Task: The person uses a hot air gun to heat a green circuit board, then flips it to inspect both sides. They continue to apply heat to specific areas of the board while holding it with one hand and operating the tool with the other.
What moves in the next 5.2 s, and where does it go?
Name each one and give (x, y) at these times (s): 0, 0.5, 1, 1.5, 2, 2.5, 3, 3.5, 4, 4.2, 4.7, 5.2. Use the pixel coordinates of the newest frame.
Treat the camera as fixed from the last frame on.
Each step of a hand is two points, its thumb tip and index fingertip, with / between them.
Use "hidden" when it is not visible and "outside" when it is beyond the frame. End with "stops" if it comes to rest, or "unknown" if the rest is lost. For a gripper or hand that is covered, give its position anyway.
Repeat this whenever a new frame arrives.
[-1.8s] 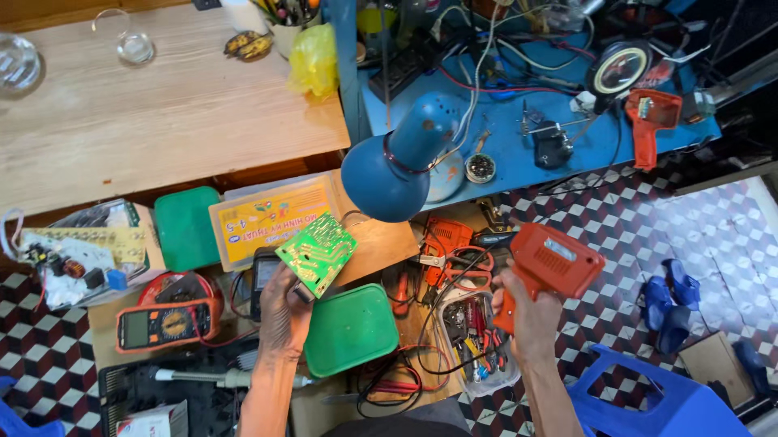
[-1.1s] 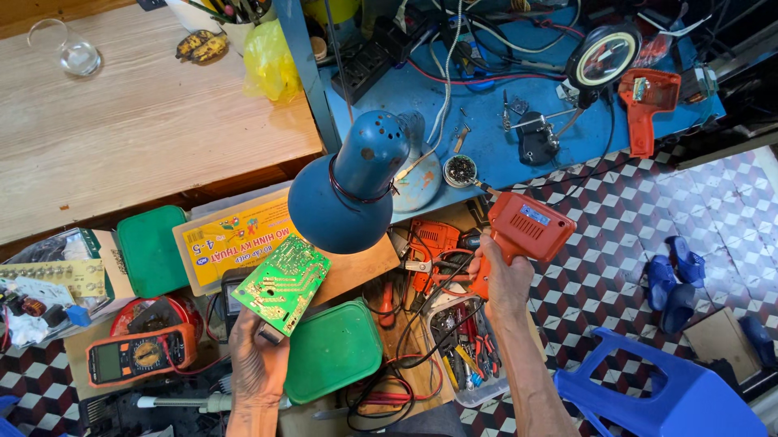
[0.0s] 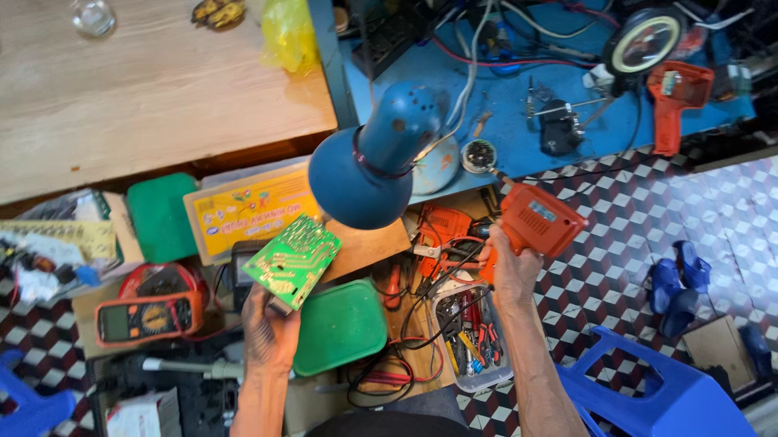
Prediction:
orange soldering gun: (535, 223) (524, 205) (521, 212) (413, 278) (364, 290) (364, 278) (357, 281) (350, 285) (344, 283) (341, 285) (350, 290) (362, 283)
left hand: (264, 283)/(275, 260) (253, 289)/(268, 258) (247, 291)/(263, 269) (253, 298)/(267, 277) (262, 298)/(275, 278) (254, 296)/(271, 272) (255, 301)/(273, 280) (254, 302)/(274, 283) (259, 300)/(275, 284) (260, 299)/(277, 282) (258, 304)/(279, 277) (263, 294)/(277, 270)
right hand: (496, 232)/(499, 228) (487, 217)/(496, 207) (493, 220)/(499, 214) (380, 312)/(379, 315) (331, 328)/(333, 309) (330, 318)/(334, 302) (323, 321)/(327, 303) (317, 322)/(321, 306) (313, 322)/(316, 306) (310, 328)/(313, 310) (316, 328)/(320, 309) (326, 321)/(331, 300)

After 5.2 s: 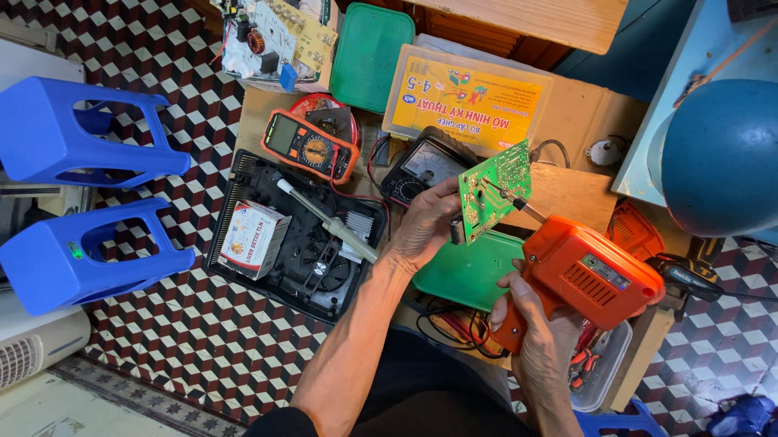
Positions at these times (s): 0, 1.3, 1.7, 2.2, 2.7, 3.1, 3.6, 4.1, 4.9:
orange soldering gun: (586, 274) (589, 281) (589, 281) (588, 280) (588, 280) (591, 277) (566, 265) (562, 267) (559, 264)
left hand: (455, 200)/(471, 182) (465, 199)/(482, 178) (465, 199)/(481, 178) (464, 199)/(481, 179) (464, 200)/(480, 179) (459, 198)/(474, 181) (436, 199)/(461, 178) stops
right hand: (517, 281)/(523, 259) (515, 286)/(521, 266) (517, 286)/(521, 268) (516, 286)/(520, 267) (516, 286)/(520, 265) (522, 281)/(526, 263) (503, 274)/(504, 257) (500, 275)/(499, 260) (498, 274)/(497, 258)

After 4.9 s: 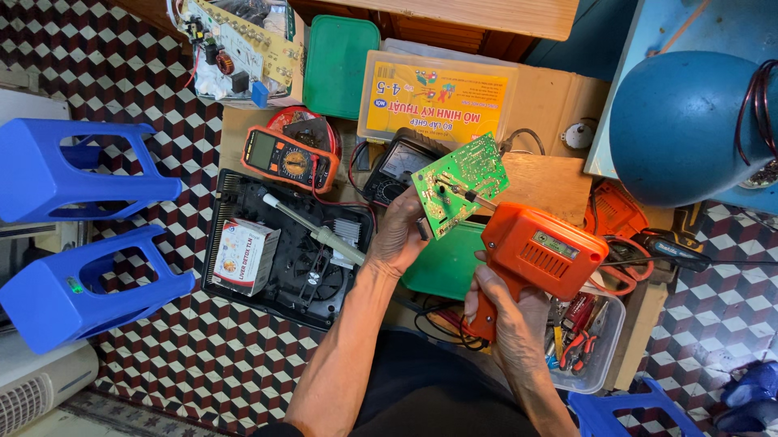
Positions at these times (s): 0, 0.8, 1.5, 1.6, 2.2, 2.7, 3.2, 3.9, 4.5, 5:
green circuit board: (459, 185) (459, 185) (460, 185) (460, 185) (460, 185) (459, 184) (463, 179) (464, 179) (477, 175) (488, 187)
orange soldering gun: (540, 252) (541, 252) (541, 251) (542, 251) (540, 252) (538, 251) (606, 289) (610, 298) (603, 337) (587, 328)
left hand: (412, 201)/(437, 174) (412, 201)/(438, 173) (414, 201)/(438, 172) (413, 200)/(439, 173) (413, 201)/(439, 173) (413, 200)/(437, 172) (423, 194)/(447, 171) (420, 190)/(442, 169) (435, 192)/(455, 166) (447, 195)/(465, 168)
right hand: (481, 268)/(480, 253) (484, 269)/(481, 254) (484, 269)/(481, 253) (485, 268)/(482, 253) (484, 268)/(481, 253) (481, 268)/(480, 252) (549, 293)/(535, 286) (571, 308)/(550, 300) (587, 337)/(561, 333) (557, 332)/(536, 342)

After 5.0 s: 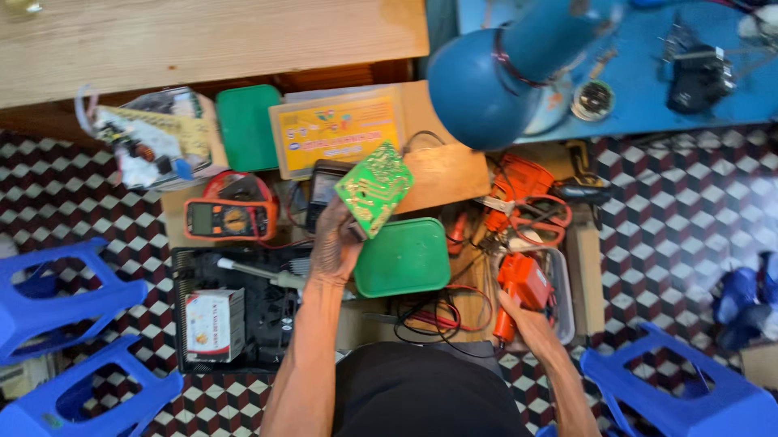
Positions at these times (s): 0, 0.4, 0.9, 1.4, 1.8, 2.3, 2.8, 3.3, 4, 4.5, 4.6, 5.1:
green circuit board: (374, 189) (390, 183) (417, 173) (419, 172) (418, 172) (420, 170) (422, 170) (425, 170) (433, 180) (431, 189) stops
left hand: (339, 207)/(354, 182) (372, 191)/(377, 171) (392, 164)/(411, 150) (404, 167)/(409, 153) (405, 166)/(411, 164) (406, 164)/(413, 163) (410, 164)/(416, 162) (418, 167)/(419, 164) (429, 177)/(428, 165) (428, 183)/(429, 167) stops
right hand: (500, 296)/(491, 315) (398, 254)/(417, 200) (415, 217)/(428, 189) (417, 216)/(428, 189) (417, 213)/(429, 186) (421, 214)/(430, 185) (422, 215)/(433, 187) (423, 216)/(434, 187) (417, 220)/(430, 198) (411, 226)/(420, 208) stops

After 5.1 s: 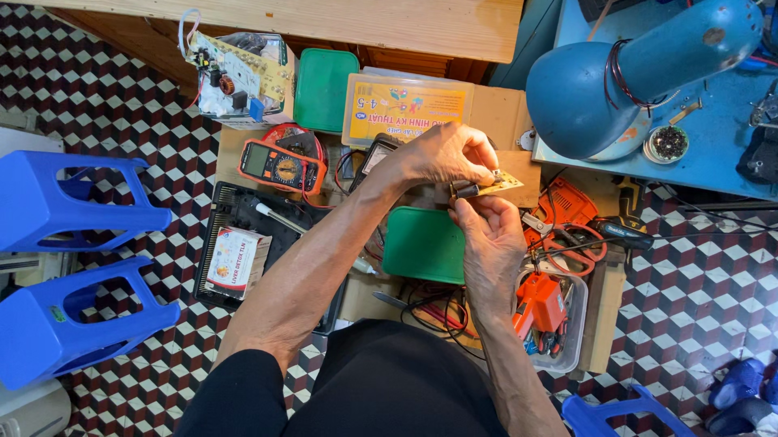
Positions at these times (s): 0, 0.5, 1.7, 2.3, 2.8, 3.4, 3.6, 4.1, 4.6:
green circuit board: (489, 186) (485, 187) (451, 184) (438, 209) stops
left hand: (488, 180)/(490, 168) (480, 192)/(481, 180) (438, 199)/(443, 179) (415, 231)/(417, 227) (429, 238)/(423, 238) (424, 237)/(426, 240) (425, 236)/(427, 241) (431, 244)/(425, 234) (428, 249)/(427, 237)
right hand: (463, 206)/(472, 199) (465, 211)/(466, 213) (460, 235)/(467, 232) (438, 265)/(434, 249) (456, 275)/(474, 249) stops

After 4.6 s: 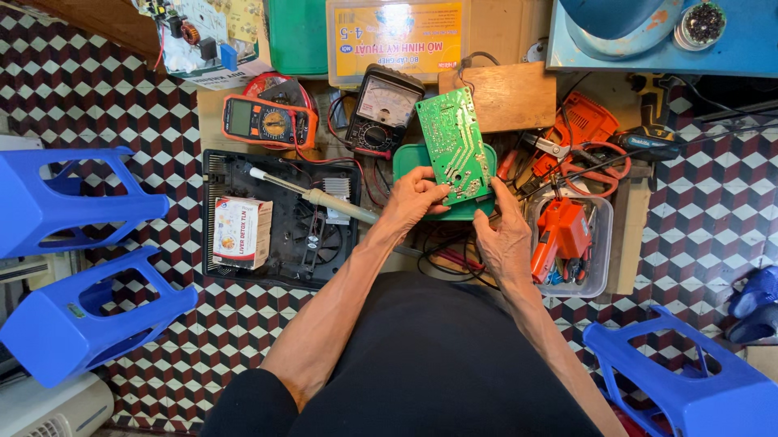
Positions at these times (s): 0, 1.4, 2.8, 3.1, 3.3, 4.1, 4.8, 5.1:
green circuit board: (452, 146) (481, 143) stops
left hand: (447, 187)/(443, 174) (332, 213)/(338, 210) (486, 246)/(501, 238) (536, 246)/(551, 249) (547, 248)/(563, 252) (555, 269)/(538, 249) (509, 274)/(433, 249) (466, 219)/(397, 177)
right hand: (479, 213)/(497, 179) (509, 240)/(518, 215) (627, 277)/(616, 264) (652, 263)/(637, 250) (675, 264)/(654, 251) (659, 292)/(636, 278) (621, 271)/(623, 232) (594, 242)/(634, 202)

